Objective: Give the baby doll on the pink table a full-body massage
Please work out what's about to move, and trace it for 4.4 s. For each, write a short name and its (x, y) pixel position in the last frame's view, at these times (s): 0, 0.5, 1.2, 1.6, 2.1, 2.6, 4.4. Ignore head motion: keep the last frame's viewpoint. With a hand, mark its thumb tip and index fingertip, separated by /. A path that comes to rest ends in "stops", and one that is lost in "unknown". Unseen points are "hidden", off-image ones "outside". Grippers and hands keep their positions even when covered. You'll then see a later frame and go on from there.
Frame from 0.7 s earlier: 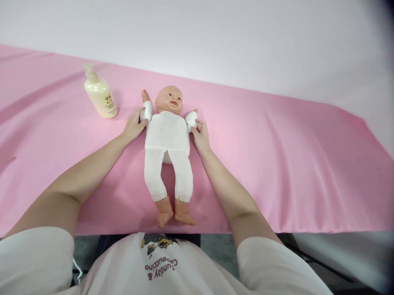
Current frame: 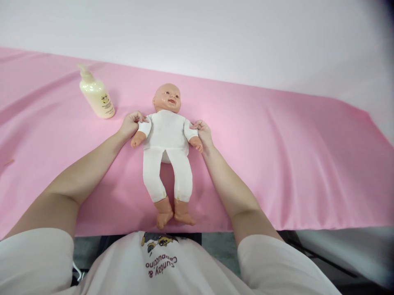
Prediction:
left hand: (147, 123)/(140, 122) (150, 121)/(141, 116) (146, 118)/(142, 114) (146, 119)/(144, 113) (146, 120)/(145, 114) (145, 122)/(141, 112) (150, 119)/(145, 110)
right hand: (189, 128)/(194, 127) (191, 123)/(194, 121) (190, 122)/(192, 114) (189, 122)/(192, 115) (189, 123)/(192, 115) (189, 123)/(196, 110) (190, 122)/(196, 113)

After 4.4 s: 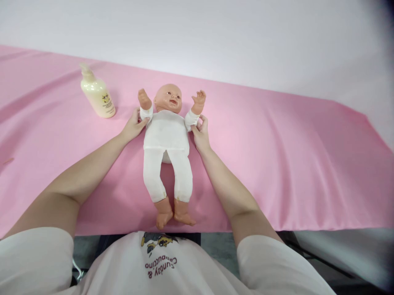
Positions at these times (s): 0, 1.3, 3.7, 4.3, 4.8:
left hand: (150, 119)/(145, 110) (152, 120)/(148, 111) (148, 119)/(146, 109) (145, 117)/(146, 112) (147, 119)/(147, 118)
right hand: (190, 122)/(196, 113) (188, 123)/(191, 115) (189, 123)/(189, 118) (192, 120)/(193, 118) unknown

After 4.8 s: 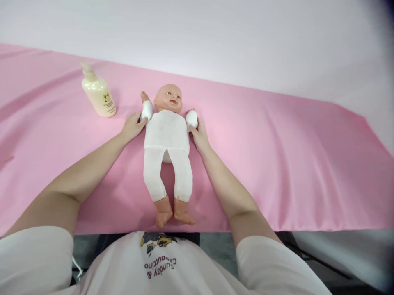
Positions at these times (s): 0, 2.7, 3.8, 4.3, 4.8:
left hand: (147, 119)/(148, 118) (130, 102)/(130, 105) unknown

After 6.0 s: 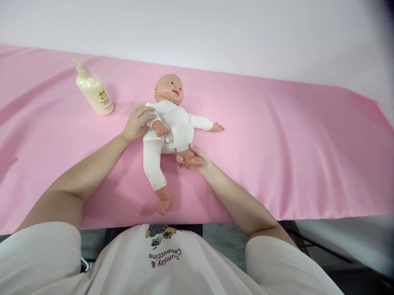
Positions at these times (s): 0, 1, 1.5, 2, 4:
left hand: (154, 121)/(155, 117) (133, 104)/(129, 99) (134, 104)/(132, 98) (154, 121)/(156, 110) (147, 115)/(146, 102)
right hand: (185, 142)/(175, 152) (218, 198)/(185, 197) (219, 200)/(181, 200) (210, 157)/(186, 162) (224, 168)/(198, 179)

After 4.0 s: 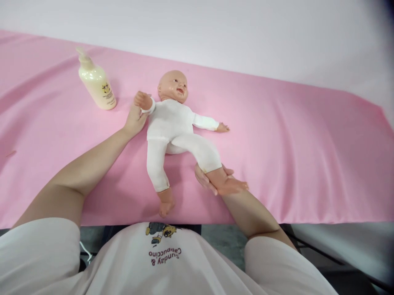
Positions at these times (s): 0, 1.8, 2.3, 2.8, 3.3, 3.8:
left hand: (150, 111)/(150, 98) (137, 100)/(138, 94) (153, 113)/(153, 99) (157, 119)/(164, 112) (150, 110)/(150, 98) (145, 106)/(144, 98)
right hand: (229, 170)/(201, 179) (202, 200)/(183, 195) (224, 184)/(200, 188) (194, 151)/(182, 158) (210, 191)/(187, 188) (218, 198)/(193, 192)

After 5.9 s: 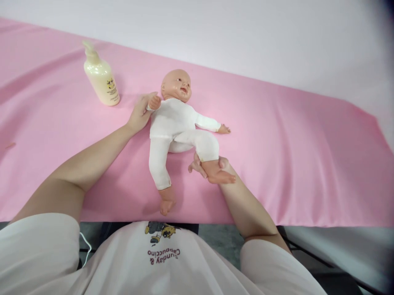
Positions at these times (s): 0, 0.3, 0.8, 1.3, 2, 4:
left hand: (154, 108)/(156, 97) (160, 116)/(167, 108) (157, 110)/(157, 98) (142, 97)/(140, 90) (154, 109)/(156, 97) (152, 107)/(153, 94)
right hand: (224, 165)/(198, 164) (204, 145)/(191, 149) (210, 167)/(186, 165) (206, 199)/(179, 189) unknown

